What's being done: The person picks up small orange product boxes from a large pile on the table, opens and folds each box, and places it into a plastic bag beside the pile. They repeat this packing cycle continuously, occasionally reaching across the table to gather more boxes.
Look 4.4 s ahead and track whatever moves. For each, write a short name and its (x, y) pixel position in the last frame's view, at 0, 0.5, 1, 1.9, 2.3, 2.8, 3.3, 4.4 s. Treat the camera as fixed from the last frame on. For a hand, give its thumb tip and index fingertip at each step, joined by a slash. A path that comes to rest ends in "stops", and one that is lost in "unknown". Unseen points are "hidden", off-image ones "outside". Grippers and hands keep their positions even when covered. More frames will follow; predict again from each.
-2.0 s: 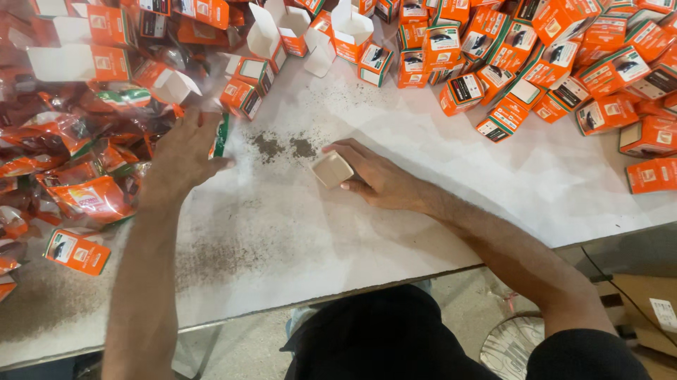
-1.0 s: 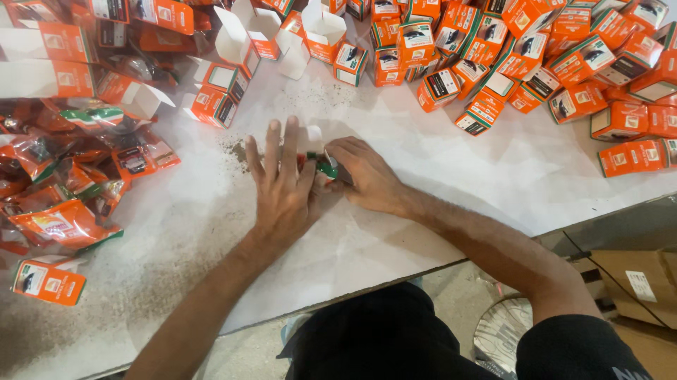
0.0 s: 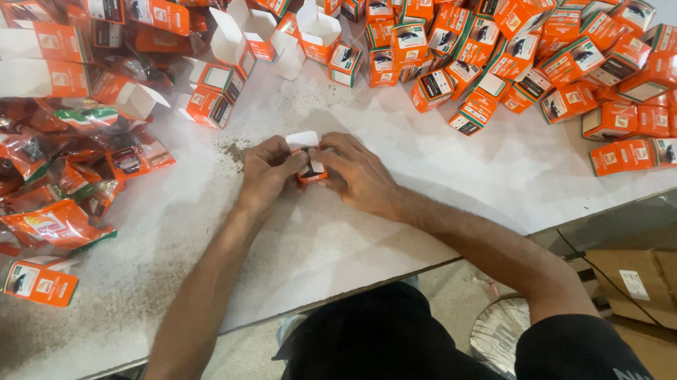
small orange product box: (309, 166) (313, 166) (325, 172) (382, 40) stops
small orange product box: (208, 108) (208, 108) (208, 108) (321, 155) (312, 165) (328, 170) (310, 172) (314, 177)
orange and green plastic packet: (141, 156) (141, 156) (141, 156) (141, 156) (209, 157) (316, 179) (308, 169) hidden
left hand: (302, 155)/(299, 157) (314, 180)/(310, 162) (319, 183)/(319, 174) (208, 156)/(201, 129) (220, 164)/(193, 139) (323, 182)/(310, 159) (308, 164)/(294, 148) (311, 194)/(308, 172)
right hand: (325, 186)/(313, 154) (320, 182)/(328, 146) (329, 178)/(325, 164) (321, 170)/(323, 127) (314, 187)/(309, 145) (320, 190)/(312, 157) (324, 195)/(316, 155) (324, 188)/(324, 161)

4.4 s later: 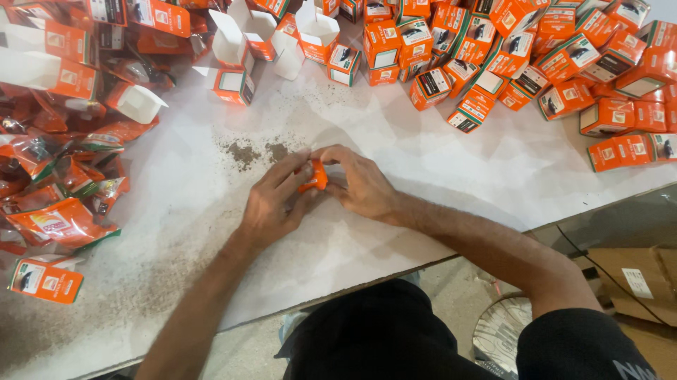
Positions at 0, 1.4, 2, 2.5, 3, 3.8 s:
small orange product box: (314, 175) (397, 102) stops
small orange product box: (233, 85) (316, 150) (328, 162) (317, 160) (313, 160) (317, 164)
orange and green plastic packet: (116, 134) hidden (296, 169) (318, 161) hidden hidden
left hand: (312, 192)/(309, 171) (158, 130)/(132, 113) (297, 181)/(281, 161) (319, 167)/(318, 155) (311, 154)/(310, 148) (315, 182)/(312, 161)
right hand: (325, 187)/(324, 159) (319, 172)/(325, 117) (323, 186)/(322, 148) (324, 182)/(317, 146) (326, 181)/(320, 146) (329, 177)/(328, 147)

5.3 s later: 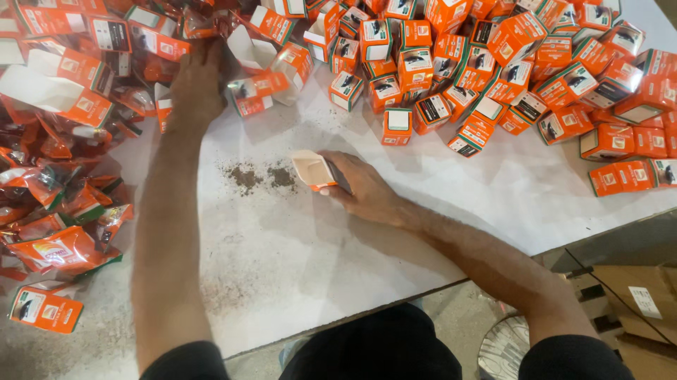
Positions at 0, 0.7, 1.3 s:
small orange product box: (318, 173) (314, 182) (333, 186)
orange and green plastic packet: hidden (243, 158) (316, 183)
left hand: (227, 73)/(223, 39) (246, 181)/(249, 170) (309, 195)/(306, 186)
right hand: (324, 191)/(321, 153) (320, 203)/(315, 167) (326, 209)/(323, 173)

